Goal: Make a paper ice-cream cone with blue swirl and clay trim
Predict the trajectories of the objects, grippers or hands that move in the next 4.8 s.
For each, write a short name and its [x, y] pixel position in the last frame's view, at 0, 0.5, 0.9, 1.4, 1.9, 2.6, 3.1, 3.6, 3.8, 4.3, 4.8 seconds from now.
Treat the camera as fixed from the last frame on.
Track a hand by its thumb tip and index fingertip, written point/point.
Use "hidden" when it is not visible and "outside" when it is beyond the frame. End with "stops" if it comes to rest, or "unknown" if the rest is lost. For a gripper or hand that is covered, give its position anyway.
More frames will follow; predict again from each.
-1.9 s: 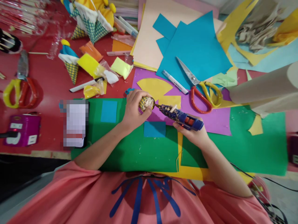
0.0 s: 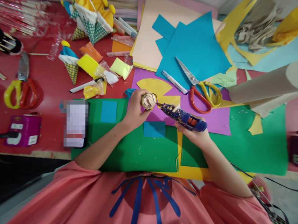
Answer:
left hand: [150, 106]/[149, 94] [155, 110]/[149, 95] unknown

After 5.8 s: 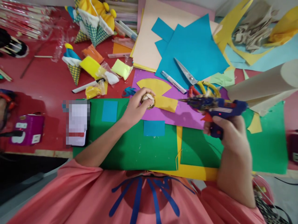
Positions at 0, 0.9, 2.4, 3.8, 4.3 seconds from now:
yellow crosshatched paper cone: [148, 100] [156, 120] [151, 107] [153, 109] [156, 110]
dark blue hot glue gun: [218, 110] hidden [243, 119] stops
blue paper swirl: [129, 91] [129, 91] [165, 114] [177, 104] [171, 105]
small blue paper rectangle: [154, 128] [154, 128] [165, 106] [170, 98] [170, 98]
left hand: [150, 100]/[154, 97] [152, 122]/[161, 118] [150, 114]/[153, 101] [154, 115]/[153, 101] [155, 116]/[158, 104]

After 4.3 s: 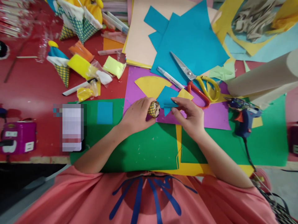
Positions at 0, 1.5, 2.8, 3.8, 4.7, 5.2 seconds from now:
blue paper swirl: [169, 105] [167, 113] [165, 115] [163, 113] [163, 109] [164, 110]
right hand: [173, 109]/[170, 100] [171, 108]/[170, 114] [165, 112]/[161, 114] [164, 116]/[163, 108] [170, 114]/[166, 111] [168, 113]/[166, 109]

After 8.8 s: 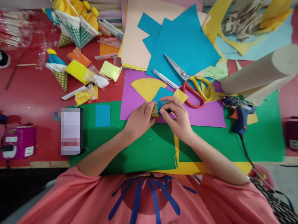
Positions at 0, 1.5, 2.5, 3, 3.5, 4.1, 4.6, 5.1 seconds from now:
yellow crosshatched paper cone: [155, 111] [152, 111] [152, 116] [154, 115] [154, 113] [152, 111] [151, 111] [151, 117]
left hand: [154, 116]/[155, 104] [158, 115]/[156, 105] [155, 107]/[159, 116] [158, 111]/[158, 114] [160, 111]/[159, 112] [160, 110]/[157, 110] [159, 112]/[157, 106] [155, 110]/[158, 112]
right hand: [161, 110]/[161, 114] [165, 114]/[162, 114] [169, 114]/[165, 112] [166, 114]/[165, 116] [165, 114]/[164, 116] [163, 113]/[163, 114] [162, 113]/[163, 116] [176, 106]/[173, 101]

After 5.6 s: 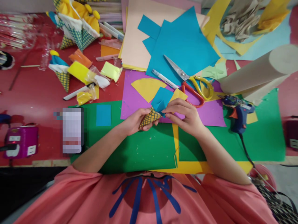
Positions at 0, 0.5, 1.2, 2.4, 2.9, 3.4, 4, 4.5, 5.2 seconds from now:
yellow crosshatched paper cone: [150, 118] [150, 119] [150, 118] [153, 113] [152, 112] [152, 113] [152, 113] [155, 115] [156, 112]
blue paper swirl: [159, 107] [159, 108] [159, 108] [160, 106] [159, 105] [159, 104] [160, 100] [163, 105] [162, 103]
left hand: [152, 110]/[158, 117] [152, 110]/[158, 119] [153, 109]/[158, 120] [161, 116]/[158, 115] [163, 114]/[161, 107] [162, 116]/[154, 108] [155, 108]/[158, 111] [157, 111]/[160, 116] [161, 111]/[157, 112]
right hand: [166, 115]/[162, 114] [165, 119]/[160, 113] [165, 118]/[161, 113] [163, 112]/[163, 115] [163, 112]/[162, 115] [161, 112]/[162, 114] [171, 108]/[170, 105] [167, 110]/[166, 112] [165, 109]/[166, 112]

